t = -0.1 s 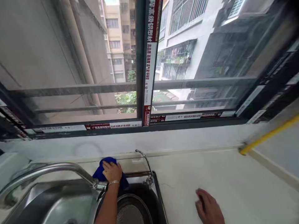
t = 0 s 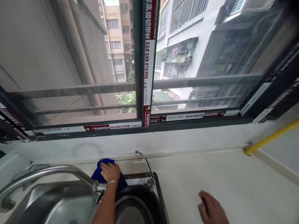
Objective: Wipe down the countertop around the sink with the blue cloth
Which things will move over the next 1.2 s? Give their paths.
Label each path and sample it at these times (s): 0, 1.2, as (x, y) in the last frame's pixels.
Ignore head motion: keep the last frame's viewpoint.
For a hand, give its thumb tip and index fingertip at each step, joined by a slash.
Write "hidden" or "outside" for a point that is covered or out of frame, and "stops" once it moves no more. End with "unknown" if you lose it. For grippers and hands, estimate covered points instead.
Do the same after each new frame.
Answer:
blue cloth: (106, 172) (130, 200)
left hand: (116, 163)/(109, 164) (117, 191)/(122, 184)

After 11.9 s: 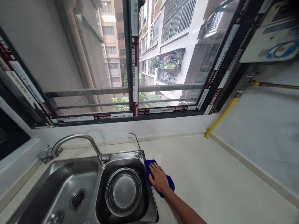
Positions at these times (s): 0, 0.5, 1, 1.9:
blue cloth: (158, 177) (164, 209) outside outside
right hand: (151, 175)/(149, 166) (156, 207)/(151, 195) outside/(172, 219) outside

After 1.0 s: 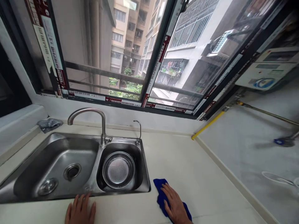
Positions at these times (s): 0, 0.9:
blue cloth: (169, 199) (138, 206)
right hand: (166, 201)/(162, 189) (133, 223)/(123, 203)

